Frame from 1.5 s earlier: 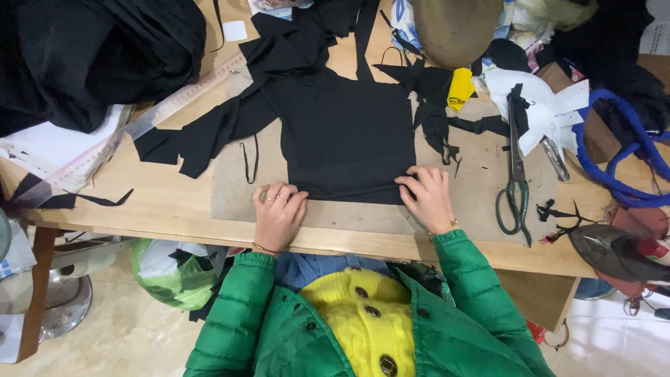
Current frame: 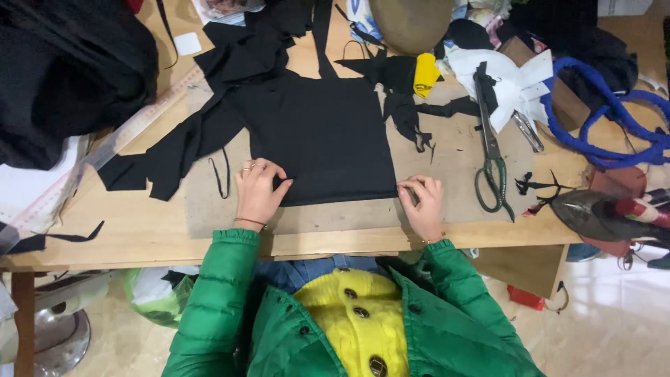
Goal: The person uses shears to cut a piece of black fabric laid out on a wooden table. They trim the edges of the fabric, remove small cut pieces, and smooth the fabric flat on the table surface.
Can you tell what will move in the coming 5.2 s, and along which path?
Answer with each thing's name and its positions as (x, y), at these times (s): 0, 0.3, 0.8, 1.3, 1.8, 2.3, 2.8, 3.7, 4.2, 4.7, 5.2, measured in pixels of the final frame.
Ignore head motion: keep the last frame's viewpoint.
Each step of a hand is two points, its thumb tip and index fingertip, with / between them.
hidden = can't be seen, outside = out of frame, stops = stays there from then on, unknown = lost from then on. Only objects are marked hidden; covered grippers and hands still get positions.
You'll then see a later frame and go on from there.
left hand: (290, 184)/(282, 181) (291, 182)/(284, 177) (272, 184)/(270, 177) (284, 191)/(269, 182) (284, 192)/(266, 182) (281, 189)/(266, 176) (284, 185)/(268, 175) (340, 212)/(336, 198) (352, 207)/(354, 195) (368, 202)/(365, 191) (382, 200)/(377, 184)
right hand: (401, 188)/(399, 186) (402, 191)/(399, 187) (395, 199)/(394, 191) (392, 197)/(387, 193) (391, 197)/(387, 193) (387, 199)/(385, 194) (386, 201)/(385, 195) (410, 196)/(406, 183) (414, 200)/(410, 191) stops

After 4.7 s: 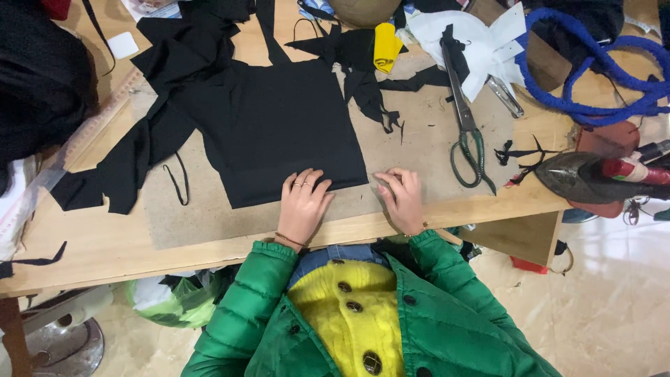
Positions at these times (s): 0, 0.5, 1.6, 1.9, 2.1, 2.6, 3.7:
left hand: (334, 191)/(330, 180) (350, 187)/(343, 172) (338, 168)/(336, 159) (335, 161)/(335, 150) (335, 164)/(334, 150) (337, 165)/(335, 151) (324, 203)/(323, 200)
right hand: (380, 186)/(376, 176) (380, 186)/(376, 177) (380, 185)/(377, 176) (380, 185)/(377, 175) (365, 189)/(360, 178) (357, 197)/(352, 188) (440, 152)/(449, 139)

